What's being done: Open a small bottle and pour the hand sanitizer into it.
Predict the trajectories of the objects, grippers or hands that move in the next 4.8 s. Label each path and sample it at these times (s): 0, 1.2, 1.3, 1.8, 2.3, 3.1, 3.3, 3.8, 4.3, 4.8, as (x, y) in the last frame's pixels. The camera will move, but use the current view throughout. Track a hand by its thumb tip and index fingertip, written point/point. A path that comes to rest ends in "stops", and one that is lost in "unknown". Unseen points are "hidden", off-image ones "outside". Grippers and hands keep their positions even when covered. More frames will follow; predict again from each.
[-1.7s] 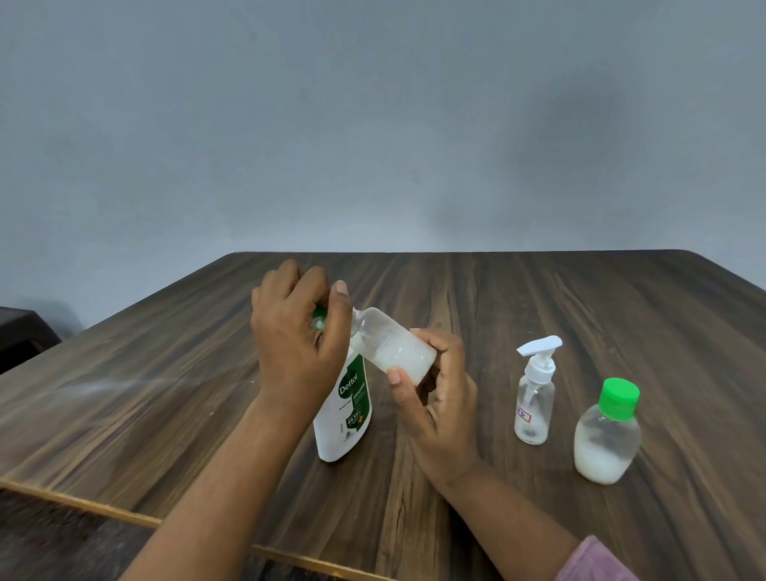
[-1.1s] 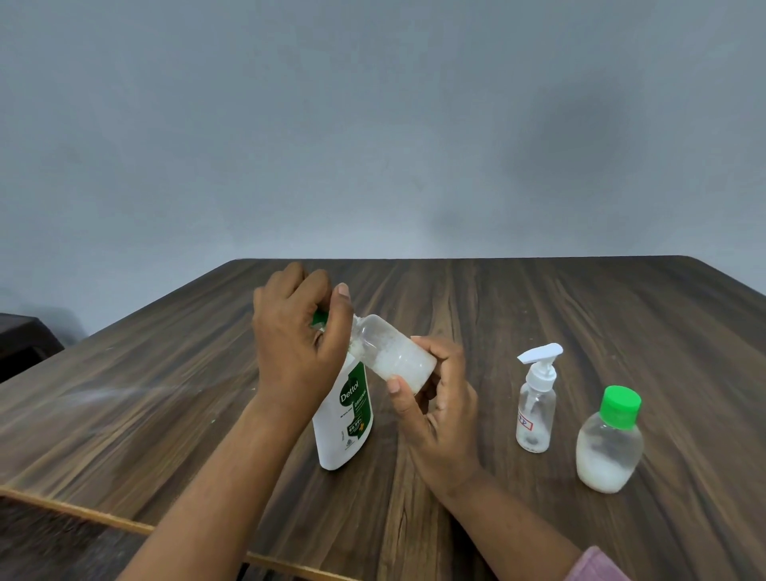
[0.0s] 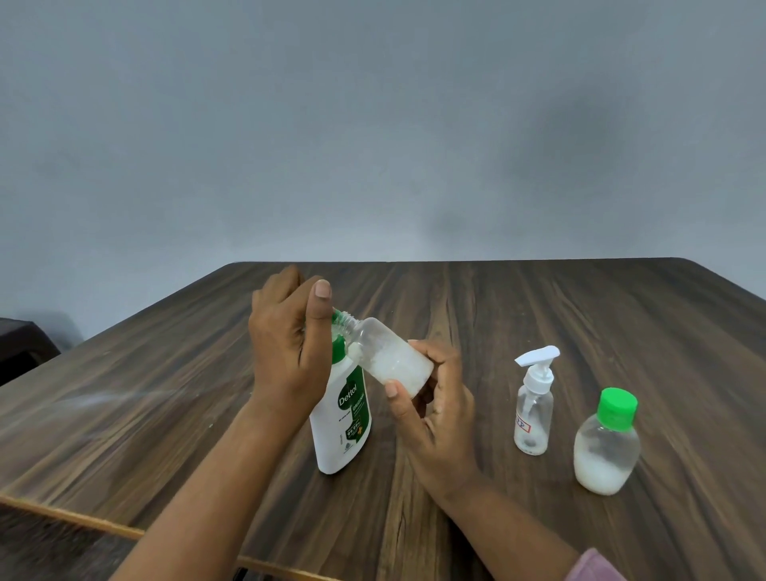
left hand: (311, 279)/(324, 323) (320, 275)/(324, 325) (317, 282)/(323, 329) (315, 277)/(323, 321) (315, 280)/(323, 321) (322, 282)/(327, 326) (320, 287)/(328, 328) (320, 286)/(327, 329) (321, 279)/(327, 322) (326, 274)/(326, 320)

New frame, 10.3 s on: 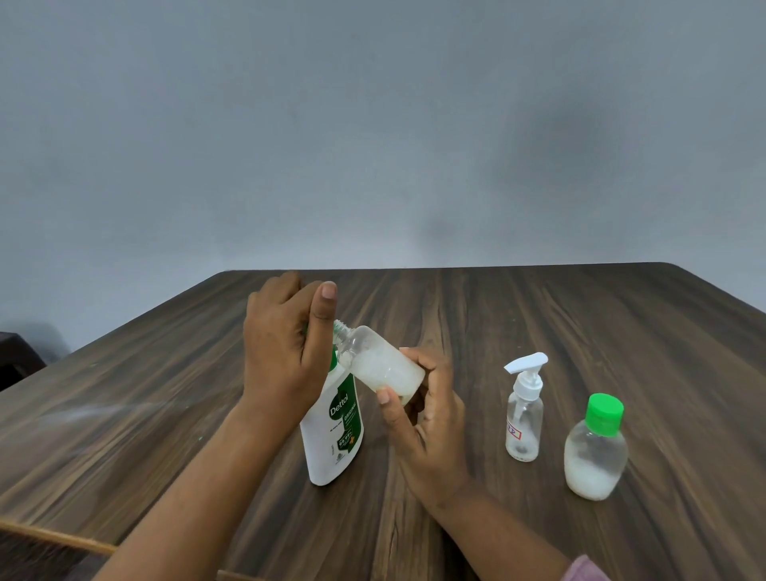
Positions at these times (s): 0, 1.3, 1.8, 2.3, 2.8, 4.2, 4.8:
left hand: (319, 280)/(314, 330) (318, 281)/(311, 335) (316, 283)/(315, 331) (318, 286)/(319, 331) (312, 288)/(319, 329) (316, 298)/(320, 340) (315, 296)/(316, 340)

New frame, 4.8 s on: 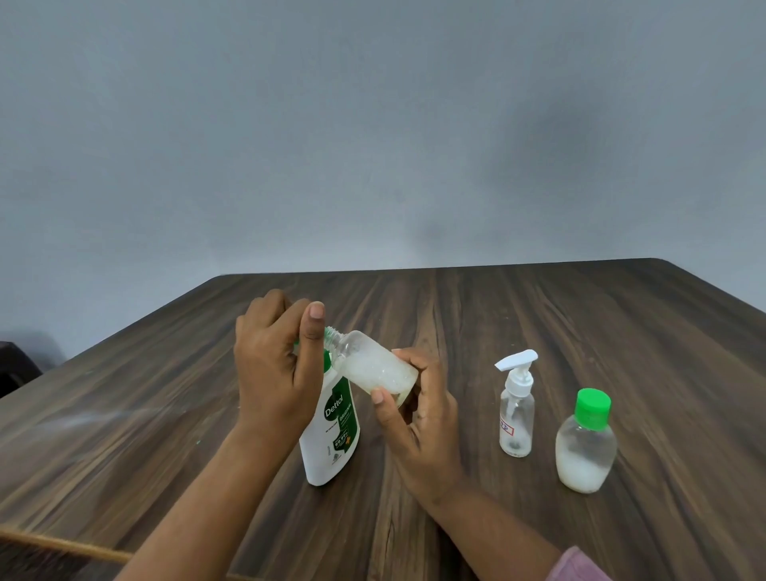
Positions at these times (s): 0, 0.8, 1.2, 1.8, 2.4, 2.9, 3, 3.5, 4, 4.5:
left hand: (307, 299)/(310, 342) (309, 282)/(306, 334) (311, 292)/(311, 340) (315, 286)/(310, 338) (311, 292)/(309, 339) (306, 289)/(308, 339) (304, 289)/(308, 337) (304, 293)/(308, 337) (308, 289)/(310, 337) (314, 285)/(312, 333)

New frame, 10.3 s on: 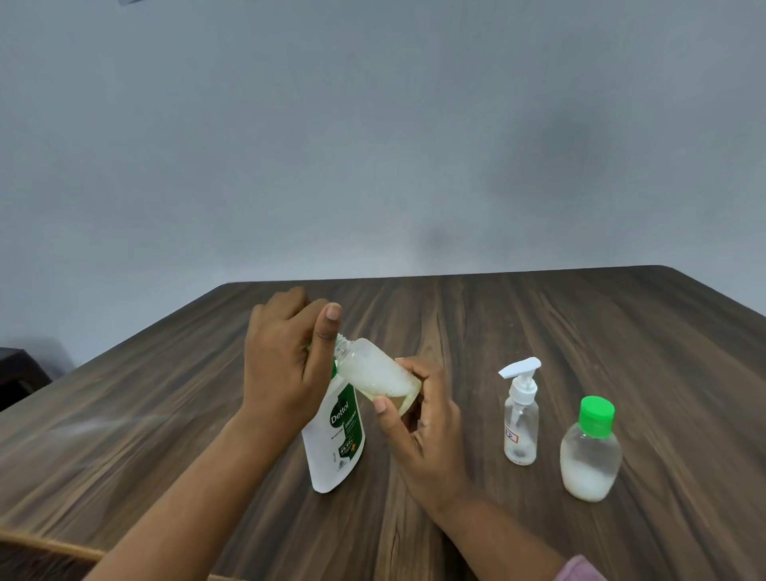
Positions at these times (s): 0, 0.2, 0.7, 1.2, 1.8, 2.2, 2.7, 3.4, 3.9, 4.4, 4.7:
left hand: (326, 295)/(318, 343) (323, 306)/(322, 345) (306, 317)/(316, 354) (308, 308)/(314, 349) (306, 311)/(314, 351) (302, 296)/(314, 337) (309, 292)/(314, 338) (312, 297)/(313, 343) (322, 279)/(315, 334) (314, 292)/(312, 340) (312, 310)/(318, 352)

